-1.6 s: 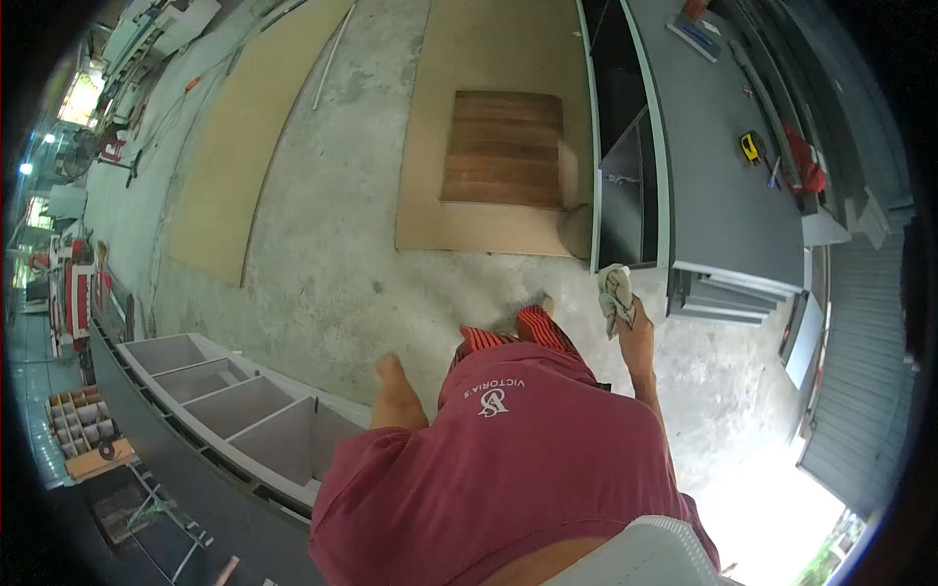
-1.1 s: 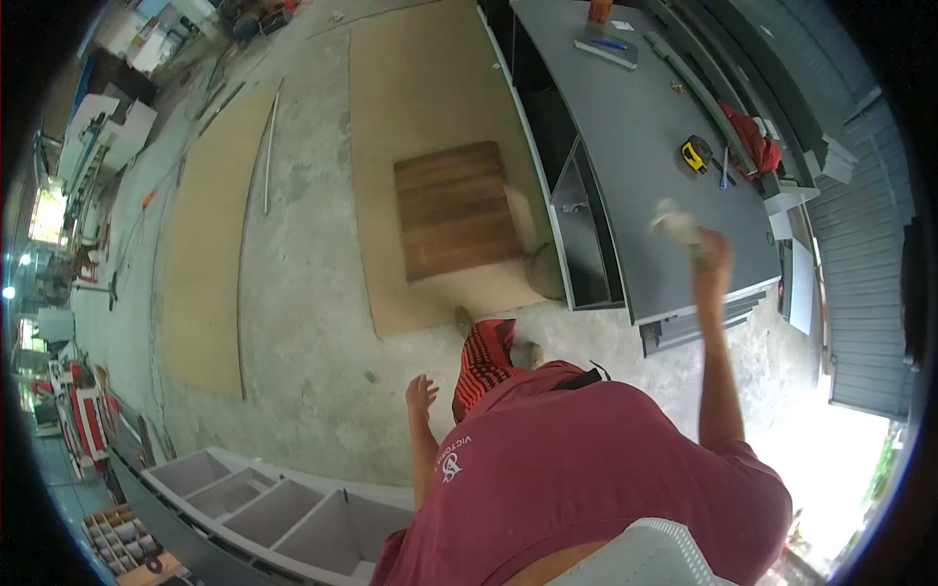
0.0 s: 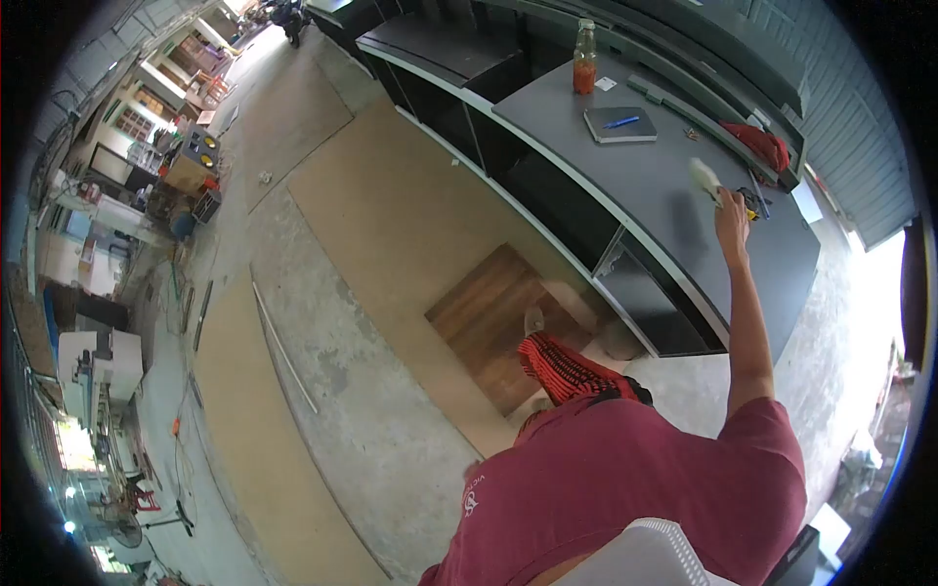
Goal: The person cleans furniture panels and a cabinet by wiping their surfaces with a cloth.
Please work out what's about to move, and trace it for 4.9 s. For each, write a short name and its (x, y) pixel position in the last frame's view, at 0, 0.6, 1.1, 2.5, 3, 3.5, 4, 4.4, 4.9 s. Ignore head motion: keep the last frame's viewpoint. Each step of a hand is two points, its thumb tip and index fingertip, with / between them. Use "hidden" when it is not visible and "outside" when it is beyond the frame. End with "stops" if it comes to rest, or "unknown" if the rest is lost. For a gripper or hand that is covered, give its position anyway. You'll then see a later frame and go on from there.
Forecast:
off-white cloth rag: (705, 179) (544, 111) (487, 123) (449, 60) (486, 49) (508, 35) (413, 44) (453, 47) (413, 40)
left hand: (489, 458)/(481, 458) (387, 289)/(391, 289) (436, 274)/(435, 280) (359, 154)/(361, 163) (395, 50)/(388, 49) (412, 47)/(401, 42) (411, 46)/(401, 41) (410, 43)/(400, 40) (407, 45)/(411, 39)
right hand: (718, 205)/(713, 188) (564, 117)/(557, 105) (519, 130)/(508, 119) (442, 71)/(447, 67) (479, 56)/(481, 53) (500, 43)/(506, 37) (420, 47)/(418, 43) (444, 54)/(449, 50) (413, 38)/(423, 41)

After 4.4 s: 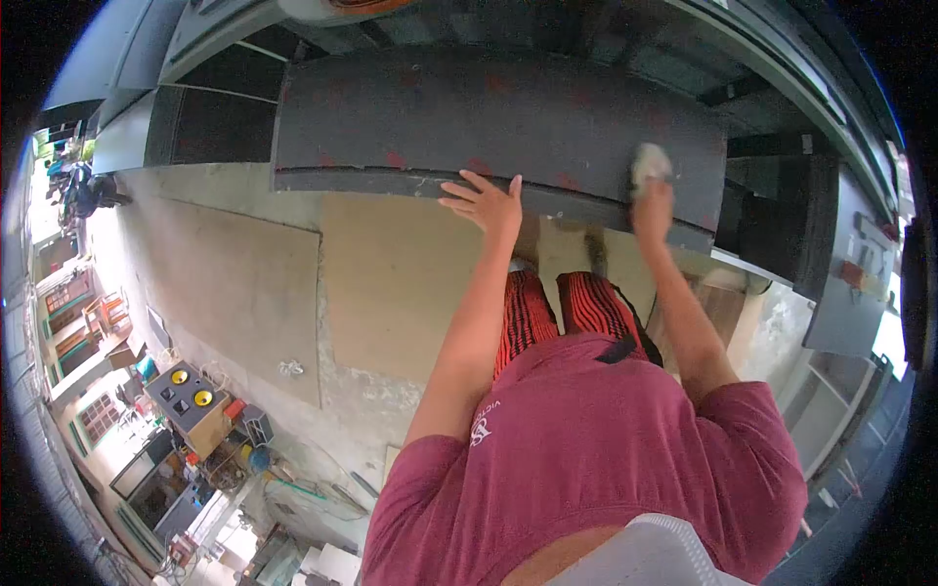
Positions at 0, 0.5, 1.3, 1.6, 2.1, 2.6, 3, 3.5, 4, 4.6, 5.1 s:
off-white cloth rag: (649, 166) (558, 189) (403, 164) (431, 149) (606, 151) (423, 74) (604, 81) (531, 56) (340, 72) (302, 65) (297, 94)
left hand: (516, 177)/(461, 172) (557, 211)/(555, 190) (412, 170)/(404, 162) (426, 160)/(426, 152) (590, 152)/(592, 146) (436, 78)/(435, 77) (590, 91)/(587, 88) (539, 69)/(538, 68) (337, 79)/(335, 81) (303, 63)/(304, 58) (309, 101)/(312, 99)
right hand: (647, 195)/(650, 179) (585, 202)/(588, 182) (594, 219)/(621, 195) (595, 219)/(622, 196) (598, 218)/(626, 194) (600, 223)/(630, 195) (596, 221)/(627, 191) (594, 223)/(624, 192) (558, 139)/(574, 114) (475, 64)/(497, 49) (475, 64)/(490, 47)

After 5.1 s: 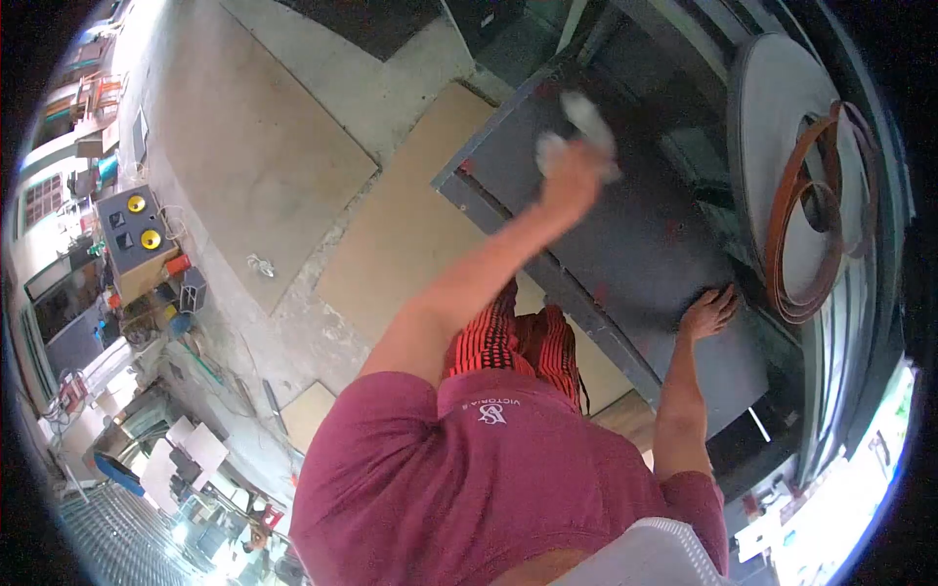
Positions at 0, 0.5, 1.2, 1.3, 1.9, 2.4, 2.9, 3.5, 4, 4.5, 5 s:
off-white cloth rag: (580, 136) (476, 120) (531, 216) (399, 162) (550, 271) (517, 246) (335, 165) outside (245, 14) outside outside
left hand: (591, 170)/(592, 164) (463, 141)/(459, 137) (502, 231)/(499, 225) (389, 184)/(378, 179) (565, 299)/(568, 293) (506, 246)/(505, 240) (280, 229)/(285, 224) (284, 220)/(291, 226) (213, 100)/(221, 101) (254, 108)/(260, 112) (225, 93)/(232, 95)
right hand: (717, 288)/(734, 284) (716, 290)/(732, 288) (716, 292)/(732, 288) (717, 294)/(733, 289) (716, 299)/(734, 295) (500, 282)/(515, 263) (329, 170)/(344, 158) outside (246, 20)/(251, 16) outside outside

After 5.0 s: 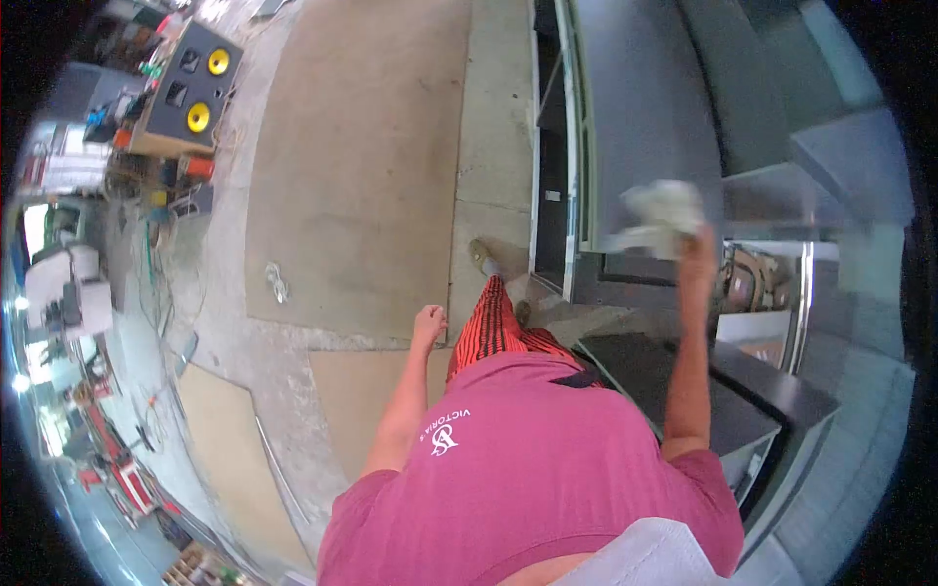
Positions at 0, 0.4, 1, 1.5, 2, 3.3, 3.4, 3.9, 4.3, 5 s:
off-white cloth rag: (658, 217) (609, 197) (727, 217) (606, 127) (720, 155) (686, 34) (690, 34) (614, 24) outside (686, 23)
left hand: (438, 307)/(440, 308) (425, 333)/(425, 336) (425, 319)/(427, 325) (425, 227)/(425, 232) (398, 247)/(398, 253) (500, 32)/(501, 38) (521, 24)/(522, 32) (568, 2)/(575, 23) outside outside
right hand: (680, 240)/(687, 229) (599, 231)/(600, 207) (719, 228)/(727, 228) (594, 158)/(588, 144) (709, 159)/(717, 165) (673, 35)/(683, 33) (674, 29)/(687, 31) (591, 36)/(586, 22) outside (671, 7)/(686, 20)

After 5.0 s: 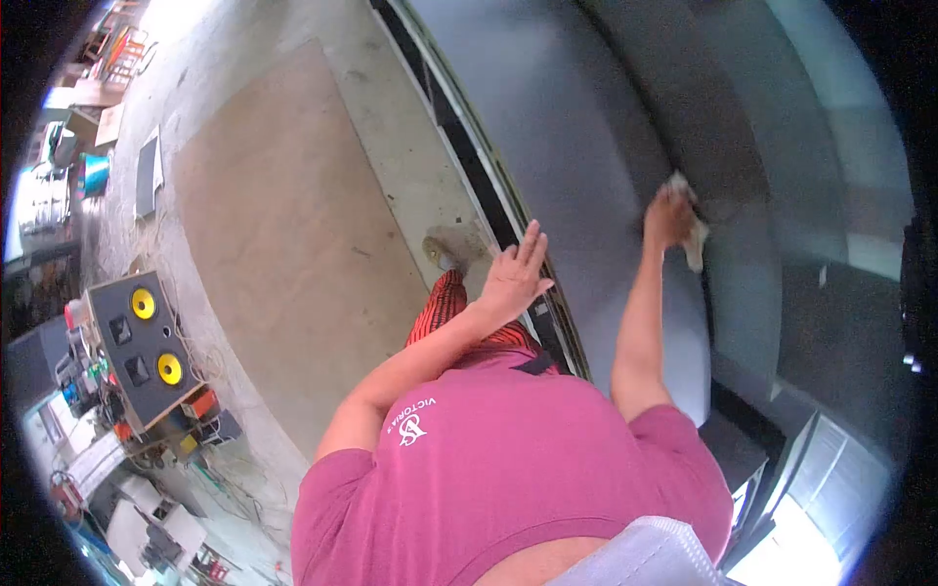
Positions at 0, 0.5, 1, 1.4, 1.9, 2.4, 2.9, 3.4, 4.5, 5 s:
off-white cloth rag: (686, 217) (547, 172) (619, 92) (511, 84) (482, 3) (603, 75) outside outside outside outside
left hand: (544, 281)/(535, 236) (386, 220)/(367, 195) (367, 179)/(355, 161) (521, 105)/(529, 68) (507, 6)/outside (636, 96)/(643, 93) outside outside outside outside
right hand: (664, 187)/(680, 193) (546, 213)/(537, 187) (579, 78)/(603, 81) (591, 115)/(604, 101) (639, 196)/(660, 198) (639, 194)/(659, 196) (638, 164)/(659, 178) (575, 27)/(598, 28) (582, 33)/(601, 31) outside

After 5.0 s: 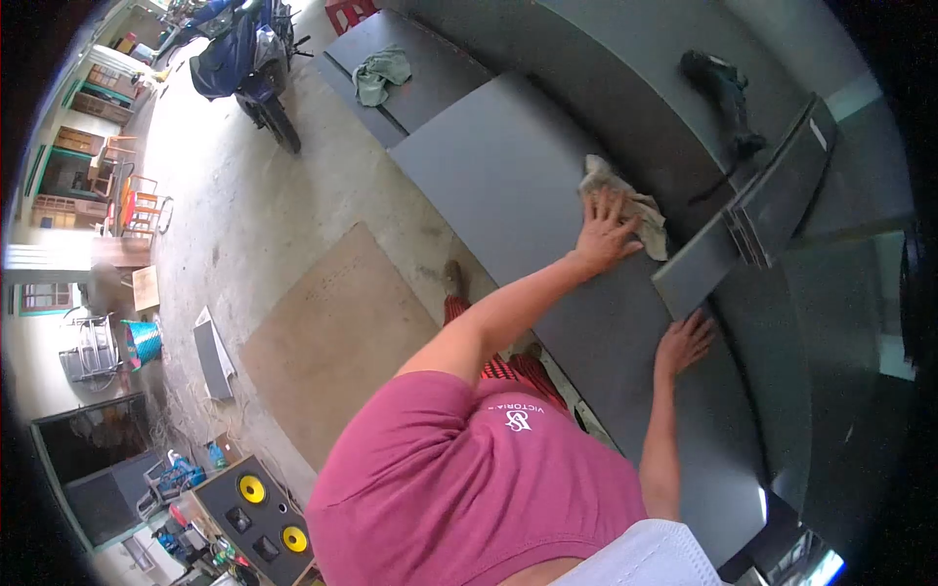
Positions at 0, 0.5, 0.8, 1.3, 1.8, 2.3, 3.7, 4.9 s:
off-white cloth rag: (624, 202) (455, 85) (399, 133) (356, 56) (393, 79) (324, 84) (285, 39) (507, 197)
grey-green cloth rag: (381, 75) (381, 75) (381, 75) (393, 69) (418, 104) (365, 71) (297, 48) (507, 236)
left hand: (637, 245)/(637, 214) (455, 113)/(453, 94) (386, 148)/(388, 137) (389, 60)/(375, 53) (387, 108)/(386, 93) (354, 79)/(345, 69) (294, 42)/(290, 40) (475, 234)/(509, 227)
right hand: (682, 321)/(700, 312) (633, 265)/(655, 256) (580, 197)/(604, 189) (555, 161)/(575, 150) (557, 162)/(577, 151) (557, 166)/(578, 154) (481, 114)/(498, 102) (424, 317)/(447, 317)

